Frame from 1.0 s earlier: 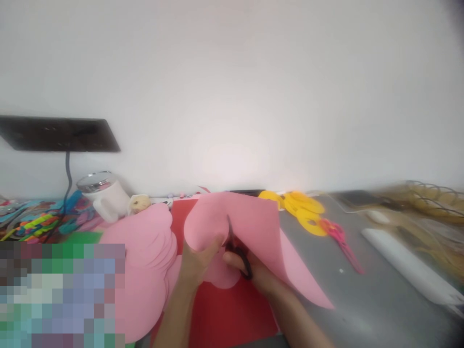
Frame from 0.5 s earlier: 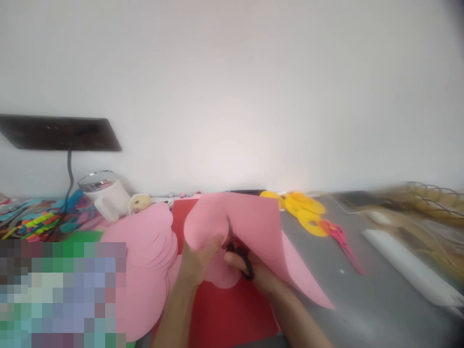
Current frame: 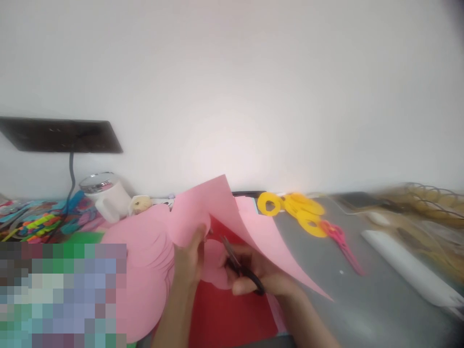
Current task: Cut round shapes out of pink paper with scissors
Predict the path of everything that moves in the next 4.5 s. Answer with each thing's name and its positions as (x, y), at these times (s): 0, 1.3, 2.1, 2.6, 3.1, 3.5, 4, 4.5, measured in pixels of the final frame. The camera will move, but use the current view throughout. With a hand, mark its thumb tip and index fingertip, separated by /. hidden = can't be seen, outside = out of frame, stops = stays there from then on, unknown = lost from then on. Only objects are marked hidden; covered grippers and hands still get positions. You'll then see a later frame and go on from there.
black-handled scissors: (239, 266) (288, 228) (227, 261) (230, 255) (230, 255) (227, 254) (223, 257) (227, 249)
large pink paper sheet: (232, 220) hidden (161, 261) (162, 260) (162, 263) (164, 267) (168, 264) (175, 264)
pink paper circle: (188, 222) hidden (198, 216) (200, 213) (195, 214) (198, 217) (194, 217) (203, 220)
right hand: (227, 295)/(220, 273) (275, 214)/(270, 215) (230, 247)/(205, 267) (231, 245)/(204, 246) (226, 245)/(205, 239) (220, 244)/(206, 238) (210, 262)/(207, 265) (211, 251)/(210, 255)

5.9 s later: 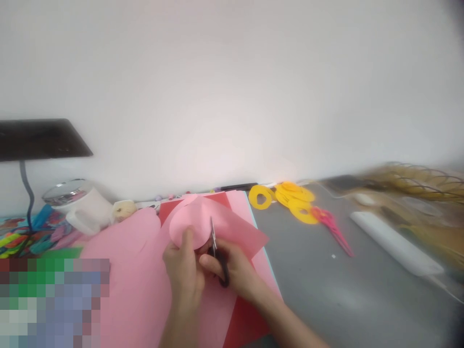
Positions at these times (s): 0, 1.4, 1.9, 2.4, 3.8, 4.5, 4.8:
black-handled scissors: (217, 253) (218, 253) (222, 252) (222, 251) (226, 251) (226, 249) (231, 245)
large pink paper sheet: (165, 280) (165, 282) (167, 284) (166, 286) (174, 286) (176, 287) (178, 282)
pink paper circle: (190, 226) (188, 226) (192, 228) (193, 228) (193, 232) (194, 231) (214, 215)
left hand: (194, 228)/(193, 240) (198, 228)/(192, 238) (200, 229)/(196, 233) (202, 230)/(196, 232) (204, 227)/(197, 233) (204, 225)/(196, 228) (218, 224)/(212, 218)
right hand: (195, 258)/(209, 265) (195, 259)/(213, 264) (199, 260)/(213, 257) (200, 259)/(217, 259) (206, 260)/(223, 256) (207, 255)/(227, 257) (222, 229)/(226, 248)

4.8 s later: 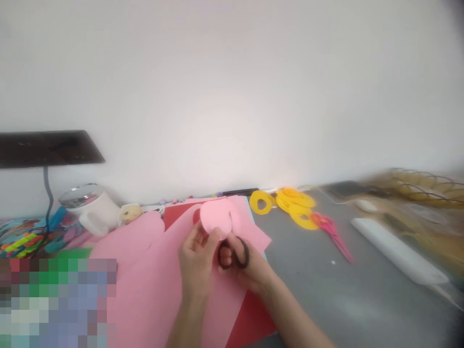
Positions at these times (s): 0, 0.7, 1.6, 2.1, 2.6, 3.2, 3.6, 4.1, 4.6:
pink paper circle: (216, 218) (202, 229) (203, 231) (203, 231) (202, 231) (201, 231) (201, 230) (200, 230) (197, 229)
left hand: (219, 227)/(214, 221) (215, 229)/(211, 236) (217, 230)/(212, 235) (216, 229)/(211, 233) (214, 228)/(210, 232) (214, 230)/(209, 233) (213, 229)/(207, 232) (212, 230)/(207, 234) (210, 228)/(206, 237)
right hand: (223, 232)/(227, 250) (215, 255)/(225, 255) (216, 264)/(228, 255) (214, 254)/(226, 255) (214, 256)/(227, 258) (213, 255)/(225, 258) (214, 256)/(226, 259) (213, 257)/(222, 258) (209, 259)/(221, 261)

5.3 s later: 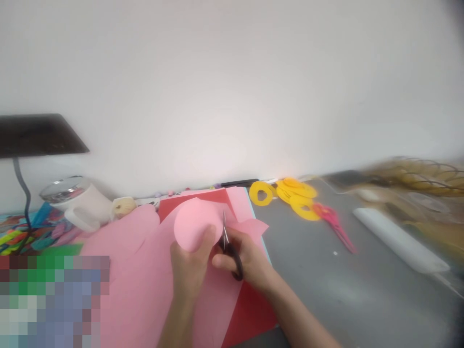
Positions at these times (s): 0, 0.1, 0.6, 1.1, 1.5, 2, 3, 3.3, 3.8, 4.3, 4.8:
right hand: (209, 265)/(225, 252) (209, 262)/(225, 252) (209, 259)/(227, 254) stops

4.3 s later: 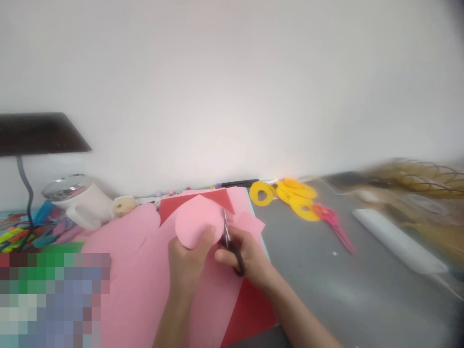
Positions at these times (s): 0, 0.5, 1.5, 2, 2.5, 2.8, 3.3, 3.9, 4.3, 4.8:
black-handled scissors: (230, 244) (230, 244) (230, 244) (230, 244) (229, 245) (230, 244) (231, 244) (233, 241) (245, 228) (249, 227)
left hand: (213, 226)/(209, 233) (212, 228)/(208, 237) (213, 225)/(211, 235) (213, 225)/(210, 235) (211, 227)/(206, 240) (212, 226)/(208, 240) (212, 226)/(206, 241) (213, 229)/(204, 243) (217, 227)/(213, 234) (216, 228)/(207, 242)
right hand: (210, 257)/(226, 250) (210, 256)/(224, 251) (210, 259)/(226, 249) (211, 260)/(228, 251) (208, 260)/(220, 252) (210, 259)/(226, 252) (210, 260)/(227, 252) (215, 247)/(223, 246) (222, 235)/(230, 223) (227, 228)/(235, 218)

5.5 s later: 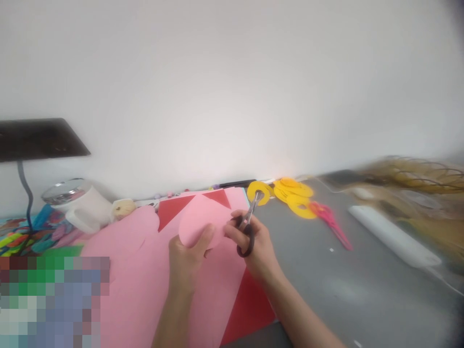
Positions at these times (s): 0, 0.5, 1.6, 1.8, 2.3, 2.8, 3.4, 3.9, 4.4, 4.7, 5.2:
black-handled scissors: (246, 225) (224, 244) stops
pink paper circle: (202, 224) (193, 225) (195, 225) (194, 225) (193, 225) (197, 226) (195, 225) (196, 228) stops
left hand: (215, 226)/(208, 243) (207, 228)/(200, 245) (208, 231)/(201, 248) (207, 232)/(201, 246) (206, 233)/(200, 245) (208, 234)/(201, 247) (205, 233)/(200, 245) (206, 235)/(199, 245) (208, 230)/(198, 247) stops
right hand: (224, 226)/(231, 218) (209, 260)/(209, 255) (208, 260)/(217, 253) (208, 259)/(218, 252) (208, 264)/(213, 254) (212, 261)/(213, 256) (207, 259)/(218, 253) (210, 264)/(219, 252) (209, 263)/(216, 254) (209, 263)/(220, 252) (207, 265)/(216, 253)

